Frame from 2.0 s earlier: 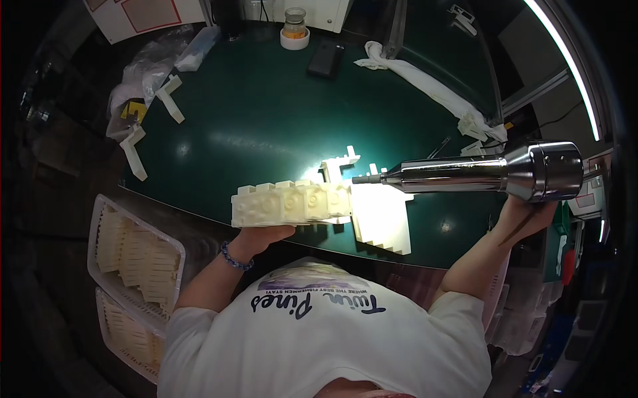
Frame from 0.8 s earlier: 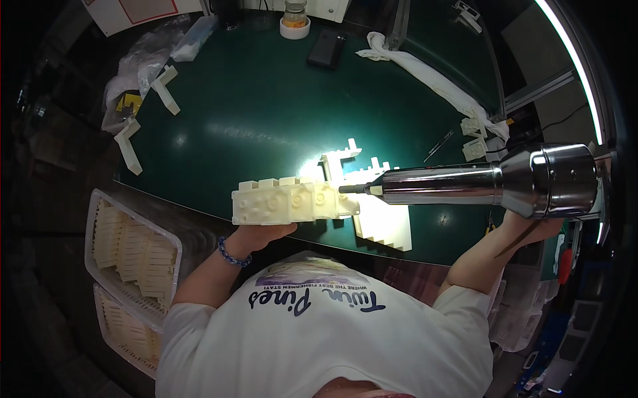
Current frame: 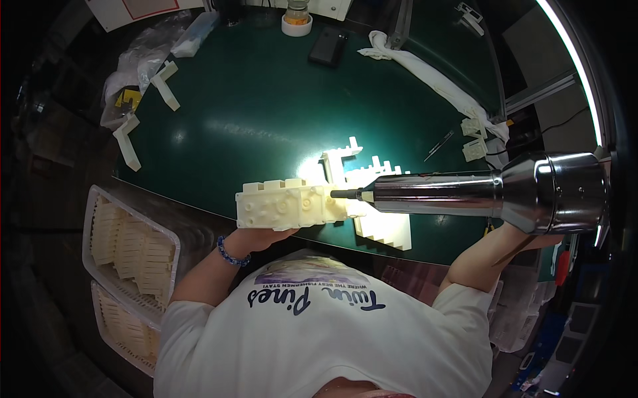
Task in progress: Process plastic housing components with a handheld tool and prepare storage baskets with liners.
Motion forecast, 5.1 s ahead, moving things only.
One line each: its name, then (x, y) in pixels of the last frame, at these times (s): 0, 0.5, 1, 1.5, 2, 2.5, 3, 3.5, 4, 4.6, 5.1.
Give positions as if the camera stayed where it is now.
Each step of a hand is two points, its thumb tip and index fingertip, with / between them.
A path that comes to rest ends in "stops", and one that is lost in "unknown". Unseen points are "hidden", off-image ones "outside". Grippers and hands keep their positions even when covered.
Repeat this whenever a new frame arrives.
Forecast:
chrome heat gun with blue handle: (508, 193) (505, 194) (501, 197) (498, 196) (506, 184) (508, 177) (510, 169) (507, 152) (490, 143) (485, 158) (482, 163)
small stack of cream plastic housings: (296, 204) (293, 206) (291, 207) (291, 209) (290, 201) (297, 200) (299, 201) (299, 200) (301, 123) (261, 94) (262, 100)
wooden-handled swab: (516, 248) (515, 251) (512, 253) (512, 253) (526, 240) (532, 232) (531, 227) (532, 207) (511, 214) (491, 220) (490, 219)
left hand: (298, 229)/(302, 197) (300, 231)/(306, 200) (297, 231)/(307, 204) (302, 230)/(309, 206) (304, 213)/(307, 192) (303, 216)/(307, 193) (299, 214)/(297, 193) (296, 212)/(297, 190) (297, 143)/(301, 116) (245, 101)/(255, 85) (222, 132)/(230, 123)
right hand: (539, 169)/(565, 166) (540, 155)/(564, 151) (537, 155)/(562, 150) (533, 154)/(560, 150) (548, 161)/(569, 156) (547, 174)/(563, 168) (541, 168)/(559, 162) (529, 151)/(551, 146) (506, 153)/(522, 148) (491, 162)/(507, 156) (487, 165)/(504, 160)

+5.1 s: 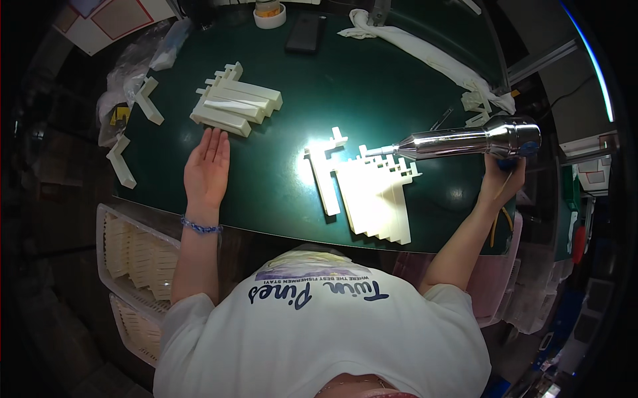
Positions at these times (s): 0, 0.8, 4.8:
chrome heat gun with blue handle: (484, 140) (447, 105) (530, 189)
wooden-handled swab: (497, 204) (478, 149) (548, 248)
left hand: (202, 141)/(211, 129) (337, 195)/(349, 194) unknown
right hand: (490, 143)/(510, 136) (455, 113)/(476, 102) (569, 178)/(587, 171)

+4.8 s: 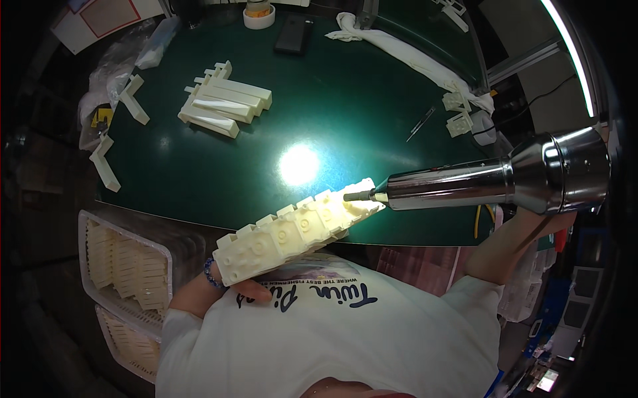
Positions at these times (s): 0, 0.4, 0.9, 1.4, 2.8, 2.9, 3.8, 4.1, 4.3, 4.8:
chrome heat gun with blue handle: (513, 180) (515, 179) (516, 180) (517, 175) (520, 178) (518, 177) (521, 189) (524, 180) (536, 165) (507, 170)
large stack of cream plastic housings: hidden (294, 234) (294, 234) (292, 234) (298, 235) (298, 234) (300, 234) (298, 231) (278, 178) (274, 166)
right hand: (549, 168)/(567, 162) (566, 171)/(562, 146) (560, 174)/(553, 144) (562, 168)/(552, 142) (551, 161)/(545, 144) (551, 160)/(545, 144) (555, 162)/(558, 154) (561, 152)/(567, 147) (572, 142)/(580, 139) (555, 136)/(572, 132)

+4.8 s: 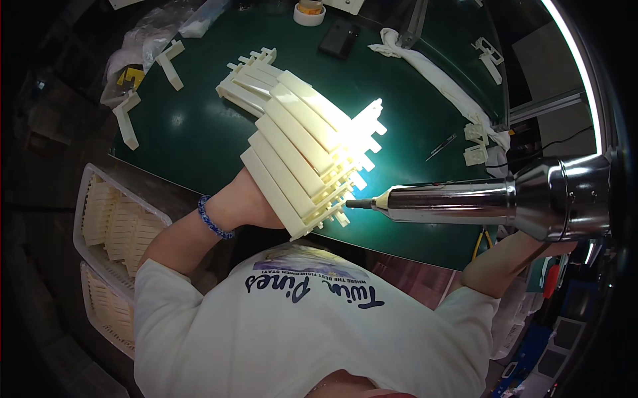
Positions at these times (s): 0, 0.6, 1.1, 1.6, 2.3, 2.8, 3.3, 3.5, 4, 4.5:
chrome heat gun with blue handle: (514, 201) (520, 194) (524, 189) (533, 188) (531, 176) (536, 168) (535, 160) (536, 156) (559, 158) (508, 153)
large stack of cream plastic housings: (309, 154) (310, 157) (312, 159) (314, 163) (316, 168) (318, 170) (318, 171) (320, 170) (267, 150) (182, 144)
wooden-handled swab: hidden (537, 253) (540, 248) (543, 251) (543, 243) (547, 236) (546, 227) (547, 226) hidden hidden
left hand: (326, 209)/(348, 176) (325, 203)/(348, 171) (325, 214)/(346, 182) (323, 211)/(345, 178) (320, 222)/(341, 189) (322, 223)/(343, 191) (320, 225)/(341, 191) (322, 225)/(344, 192) (237, 190)/(239, 152) (136, 171)/(156, 134)
right hand: (562, 177)/(578, 174) (569, 184)/(591, 188) (563, 187)/(586, 189) (570, 191)/(594, 196) (569, 186)/(590, 190) (571, 185)/(588, 186) (572, 178)/(590, 176) (573, 181)/(590, 179) (548, 171)/(556, 184) (501, 160)/(512, 165)

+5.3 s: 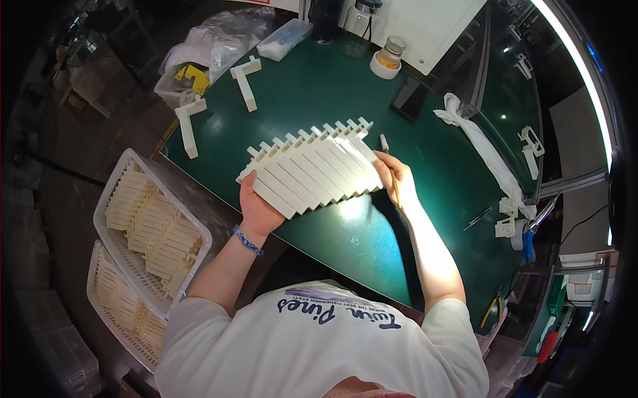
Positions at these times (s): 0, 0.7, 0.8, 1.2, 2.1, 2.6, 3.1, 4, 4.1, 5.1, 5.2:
small stack of cream plastic housings: (351, 159) (365, 179) (365, 179) (365, 179) (366, 199) (285, 203) (150, 216) (140, 213) (140, 213) hidden hidden
large stack of cream plastic housings: (291, 174) (299, 182) (302, 182) (296, 191) (311, 193) (207, 226) (130, 247) (131, 236) (131, 236) hidden hidden
wooden-handled swab: (391, 171) (299, 219) (300, 219) (438, 194) (456, 207) stops
left hand: (253, 169)/(280, 153) (266, 187)/(289, 178) (258, 202)/(279, 191) (265, 228)/(261, 200) (276, 210)/(260, 183) (200, 235)/(197, 219) (140, 261)/(139, 255) (142, 248)/(131, 249) (141, 250)/(127, 253) (380, 144)/(378, 119) (406, 124)/(394, 94)
right hand: (376, 163)/(373, 153) (299, 235)/(281, 220) (302, 236)/(286, 219) (436, 199)/(430, 178) (378, 212)/(371, 208) (308, 242)/(306, 228) (161, 220)/(157, 211) (159, 211)/(159, 200) (171, 233)/(170, 223) (503, 379)/(505, 370) (488, 304)/(493, 307)

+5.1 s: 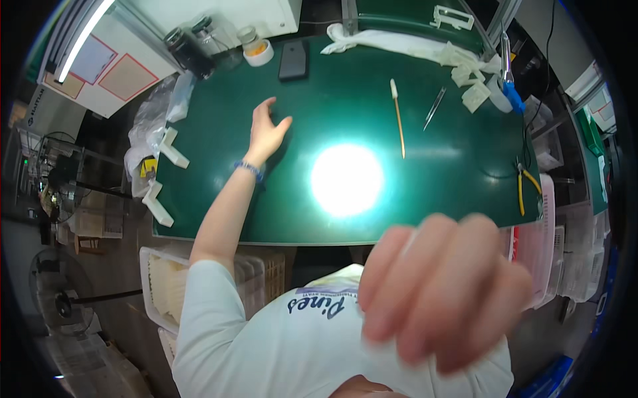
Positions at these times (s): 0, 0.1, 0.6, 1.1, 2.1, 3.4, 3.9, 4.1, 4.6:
left hand: (288, 118)/(273, 101) (303, 84)/(277, 70) (304, 58)/(281, 48) (331, 149)/(335, 121) (295, 253)/(302, 226) unknown
right hand: (428, 349)/(443, 324) (420, 204)/(428, 205) (426, 185)/(425, 181) (429, 180)/(426, 176) (423, 196)/(423, 193) (378, 210)/(400, 217) (332, 211)/(338, 212) (285, 215)/(293, 212) (208, 330)/(210, 324)

